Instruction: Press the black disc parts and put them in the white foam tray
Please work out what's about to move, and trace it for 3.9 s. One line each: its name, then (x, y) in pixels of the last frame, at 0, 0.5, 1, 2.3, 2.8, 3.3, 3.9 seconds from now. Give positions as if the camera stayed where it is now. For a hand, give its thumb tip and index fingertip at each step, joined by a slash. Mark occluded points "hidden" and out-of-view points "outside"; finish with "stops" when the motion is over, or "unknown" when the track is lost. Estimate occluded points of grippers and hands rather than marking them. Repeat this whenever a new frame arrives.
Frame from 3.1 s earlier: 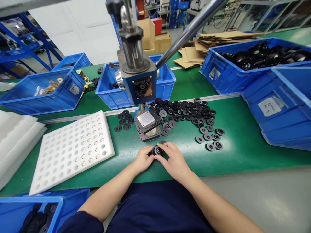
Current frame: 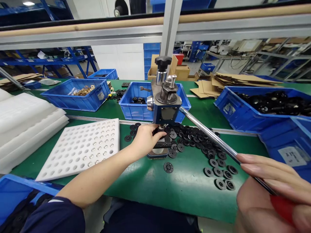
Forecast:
steel press lever with red grip: hidden hidden (203, 149) hidden hidden (266, 75) (266, 75)
metal rotor with black discs fitted: (158, 131) (158, 132) (157, 131) (158, 130) (158, 131) (159, 167) (160, 178)
left hand: (165, 133)/(164, 133) (163, 132)/(162, 131) (162, 133)/(161, 132) (167, 133)/(160, 132) (168, 133)/(161, 132) (161, 165)/(160, 159) (157, 177)/(163, 176)

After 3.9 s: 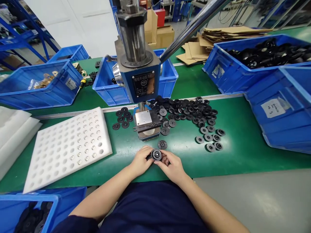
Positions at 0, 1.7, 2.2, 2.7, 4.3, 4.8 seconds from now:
steel press lever with red grip: (194, 27) hidden (189, 116) outside stops
metal rotor with black discs fitted: (156, 155) (144, 108) (143, 110) (113, 79) hidden hidden
flat black disc: hidden hidden hidden hidden (176, 126) (165, 145)
left hand: (153, 155)/(158, 152) (151, 111)/(148, 111) (153, 111)/(147, 114) (113, 78)/(112, 84) unknown

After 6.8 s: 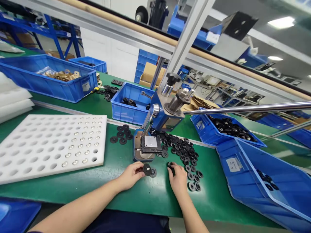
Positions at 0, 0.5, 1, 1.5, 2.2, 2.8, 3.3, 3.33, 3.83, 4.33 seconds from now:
cylindrical metal rotor: (140, 170) (139, 173) (139, 177) (138, 179) (138, 180) (138, 179) (139, 174) (139, 174) (139, 169) (150, 133)
flat black disc: (147, 170) (145, 172) (145, 177) (144, 177) (143, 179) (143, 178) (144, 173) (144, 172) (145, 171) (151, 138)
thick black grooved disc: (171, 166) (163, 179) (156, 177) (147, 179) (145, 181) (145, 180) (146, 172) (146, 172) (150, 172) (151, 140)
flat black disc: (153, 173) (153, 173) (153, 173) (153, 173) (153, 173) (153, 173) (153, 171) (153, 170) (165, 167) (165, 166)
left hand: (147, 174)/(146, 173) (148, 180)/(146, 176) (146, 180)/(146, 180) (147, 182)/(147, 180) (139, 183)/(146, 180) (139, 182)/(145, 179) (147, 181)/(144, 175) (147, 181)/(144, 175) (143, 174)/(141, 167) (155, 136)/(150, 132)
right hand: (169, 167)/(169, 164) (159, 180)/(165, 171) (154, 181)/(157, 170) (142, 181)/(148, 177) (141, 181)/(146, 177) (141, 180)/(147, 175) (157, 172)/(153, 167) (156, 173)/(153, 167) (160, 171)/(163, 165) (162, 171)/(163, 167)

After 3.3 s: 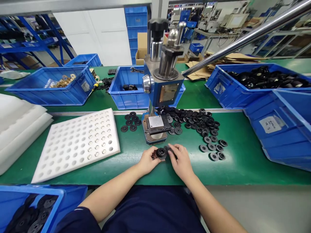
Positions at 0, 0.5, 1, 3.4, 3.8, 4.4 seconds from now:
steel press lever with red grip: (245, 39) (245, 39) (245, 39) hidden hidden (197, 125)
cylindrical metal rotor: (155, 155) (153, 151) (152, 114) (155, 117) stops
flat black disc: (160, 153) (159, 152) (155, 119) (158, 117) stops
thick black grooved disc: (161, 152) (164, 152) (156, 121) (158, 120) stops
flat black disc: (168, 150) (180, 144) stops
left hand: (165, 160)/(160, 155) (157, 154)/(154, 149) (158, 116)/(152, 113) (161, 118)/(161, 116) stops
right hand: (171, 151)/(167, 147) (177, 149)/(178, 142) (178, 148)/(179, 145) unknown

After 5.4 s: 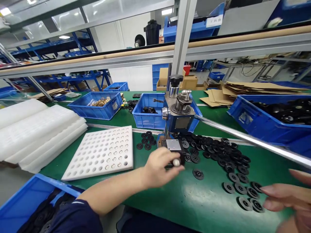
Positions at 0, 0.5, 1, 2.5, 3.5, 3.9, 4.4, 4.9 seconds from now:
cylindrical metal rotor: (175, 162) (177, 182) (174, 183) (174, 186) (174, 183) (176, 181) (172, 179) (172, 180)
flat black disc: (178, 159) (182, 182) (178, 184) (178, 186) (178, 183) (181, 185) (175, 180) (176, 180)
thick black grooved disc: (181, 159) (185, 184) (180, 186) (181, 187) (181, 183) (185, 187) (177, 181) (177, 181)
left hand: (182, 161)/(179, 153) (178, 189)/(180, 184) (177, 185)/(181, 185) (174, 186)/(183, 185) (175, 184)/(182, 183) (173, 184)/(183, 181) (172, 182)/(178, 179) (173, 182)/(178, 180)

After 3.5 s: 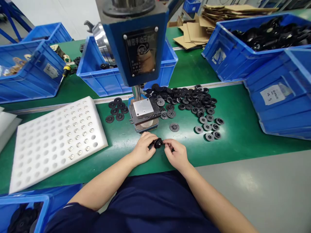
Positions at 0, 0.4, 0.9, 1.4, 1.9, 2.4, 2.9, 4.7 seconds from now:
cylindrical metal rotor: (153, 144) (154, 143) (151, 142) (151, 142) (147, 149) (83, 68) hidden hidden
flat black disc: (157, 143) (160, 144) (154, 141) (155, 142) (151, 149) (86, 67) hidden hidden
thick black grooved disc: (159, 142) (163, 144) (156, 141) (156, 142) (153, 149) (87, 67) hidden hidden
left hand: (154, 145)/(160, 142) (152, 146)/(160, 141) (151, 144)/(156, 140) (152, 144)/(156, 141) (148, 151)/(149, 150) (85, 75)/(85, 73) (51, 129)/(50, 131) unknown
right hand: (166, 145)/(162, 145) (169, 142)/(166, 141) (168, 142)/(165, 142) (167, 143)/(165, 142) (166, 142)/(163, 141) (165, 142)/(162, 142) (163, 144)/(161, 144) (166, 141)/(164, 135)

